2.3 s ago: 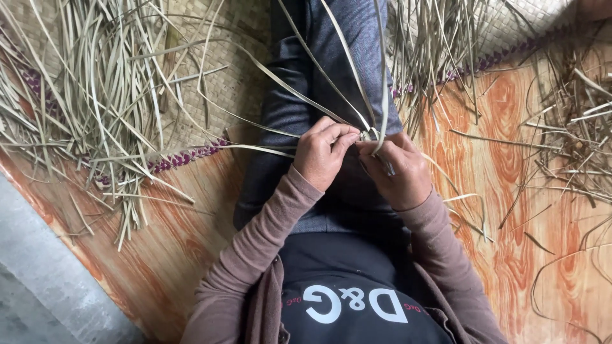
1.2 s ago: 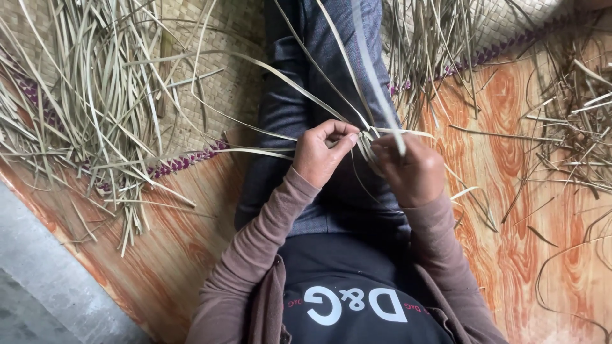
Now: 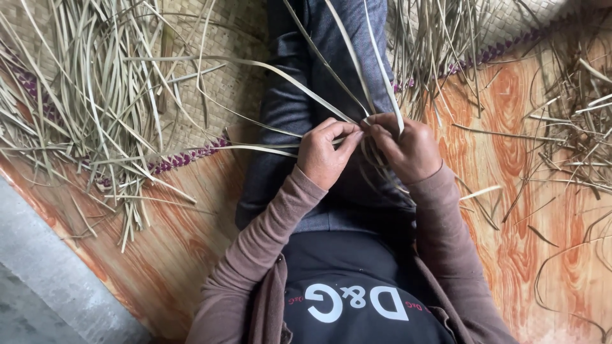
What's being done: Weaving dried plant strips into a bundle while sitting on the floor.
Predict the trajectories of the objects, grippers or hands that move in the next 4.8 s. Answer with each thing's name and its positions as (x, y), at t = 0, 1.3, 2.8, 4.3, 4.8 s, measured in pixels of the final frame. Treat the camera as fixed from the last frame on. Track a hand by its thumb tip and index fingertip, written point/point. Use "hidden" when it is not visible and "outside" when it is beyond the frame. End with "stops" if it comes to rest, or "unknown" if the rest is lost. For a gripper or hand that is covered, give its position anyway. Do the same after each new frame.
partly woven bundle of dried strips: (365, 127) (368, 137) (377, 146) stops
left hand: (359, 134)/(360, 133) (362, 139)/(362, 139) (369, 152)/(365, 152) (362, 144)/(368, 137) (359, 171)/(363, 165)
right hand: (374, 132)/(368, 122) (370, 149)/(369, 144) (391, 138)/(391, 140) (384, 157)/(380, 142) (389, 150)/(381, 139)

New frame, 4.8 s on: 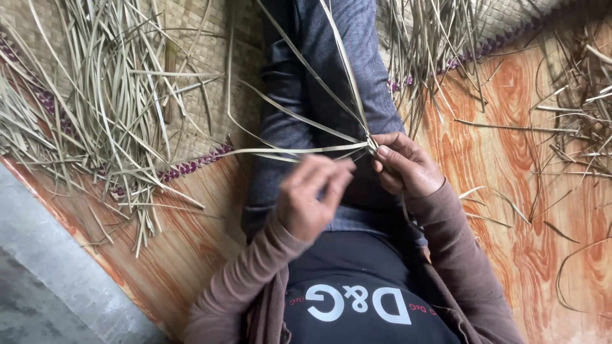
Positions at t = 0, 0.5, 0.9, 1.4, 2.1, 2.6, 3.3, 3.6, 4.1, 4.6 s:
partly woven bundle of dried strips: (370, 145) (370, 144) (373, 144) (373, 145) (363, 155) (364, 148) (363, 143) (362, 143) (355, 137) (352, 141)
left hand: (349, 171)/(352, 165) (365, 164)/(351, 152) (375, 154)/(367, 147) (359, 162)/(345, 147) (290, 14)/(298, 19) unknown
right hand: (384, 149)/(377, 138) (386, 146)/(373, 142) (387, 147)/(374, 144) (385, 145)/(374, 142) (374, 162)/(373, 148) (376, 149)/(368, 154) (373, 147)/(363, 148) (369, 148)/(364, 142) (363, 148)/(362, 134) (357, 152)/(363, 149)

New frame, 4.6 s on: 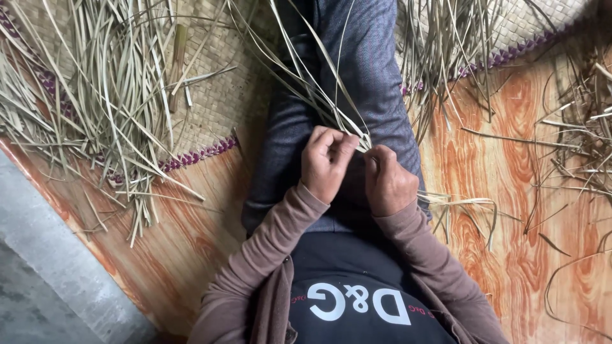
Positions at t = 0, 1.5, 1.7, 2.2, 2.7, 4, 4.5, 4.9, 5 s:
partly woven bundle of dried strips: (363, 143) (358, 146) (361, 145) (354, 152) (353, 151) (353, 156) stops
right hand: (368, 155)/(373, 152) (354, 159)/(370, 150) (360, 161)/(375, 149) (360, 159)/(365, 153) (357, 160)/(369, 163) (358, 164)/(363, 165) (363, 159)/(362, 156) (357, 165)/(356, 162) (356, 166)/(354, 162)

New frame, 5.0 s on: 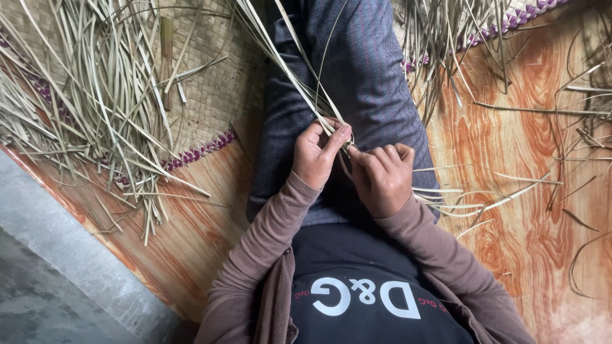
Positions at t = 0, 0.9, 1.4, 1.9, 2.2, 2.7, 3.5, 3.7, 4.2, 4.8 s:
partly woven bundle of dried strips: (347, 144) (349, 142) (350, 142) (357, 144) (351, 145) (356, 139) (359, 136) stops
left hand: (348, 129)/(345, 130) (346, 134)/(348, 129) (349, 130)/(349, 127) (336, 86)/(328, 103) (241, 2)/outside (352, 138)/(343, 135) (350, 130)/(350, 131) (351, 125)/(353, 129) (354, 126)/(352, 133) (351, 121)/(353, 133)
right hand: (354, 154)/(351, 151) (350, 159)/(353, 149) (352, 160)/(356, 153) (363, 161)/(367, 152) (363, 163)/(358, 162) (354, 157)/(356, 159) (359, 157)/(367, 150) (362, 156)/(366, 149) (358, 152)/(375, 149) (368, 156)/(368, 157)

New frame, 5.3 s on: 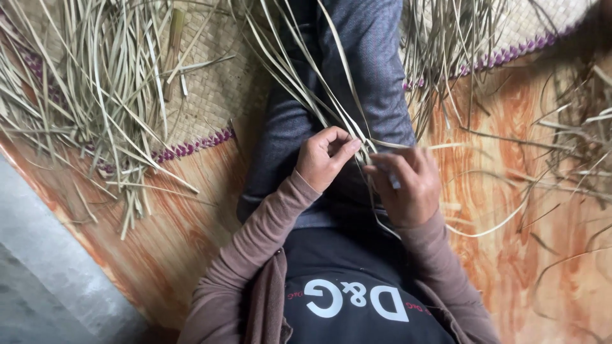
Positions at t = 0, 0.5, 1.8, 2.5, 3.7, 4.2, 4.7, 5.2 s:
partly woven bundle of dried strips: (366, 147) (356, 153) (342, 154) (339, 149) (343, 170) (342, 170) (344, 166) (344, 160)
left hand: (360, 144)/(356, 145) (344, 140)/(352, 152) (344, 145)/(339, 148) (338, 154)/(332, 145) (318, 155)/(322, 150) (318, 155)/(320, 150) (322, 149)/(323, 145) (323, 144)/(324, 140)
right hand: (366, 165)/(371, 154) (356, 164)/(365, 156) (382, 204)/(387, 179) (473, 156)/(485, 135) outside outside outside outside

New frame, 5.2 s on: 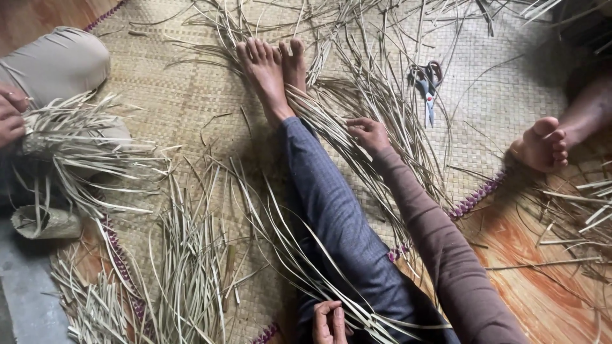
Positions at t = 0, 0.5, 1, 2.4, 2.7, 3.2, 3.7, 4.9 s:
partly woven bundle of dried strips: (366, 319) (367, 325) (367, 321) (357, 302) stops
single long dried strip: hidden hidden hidden (382, 263) (382, 276) (405, 278) (392, 255) (354, 285)
left hand: (340, 310)/(340, 306) (342, 315)/(342, 310) (342, 312)/(341, 308) (391, 270)/(392, 268) (396, 292)/(398, 296) (348, 320)/(352, 320) (258, 290)/(262, 294) (351, 287)/(354, 287)
right hand: (350, 132)/(347, 125) (345, 134)/(345, 133) (336, 127)/(338, 128) (450, 302)/(450, 304) (409, 301)/(388, 308) (439, 255)/(433, 254) (455, 239)/(450, 235) (353, 286)/(350, 281)

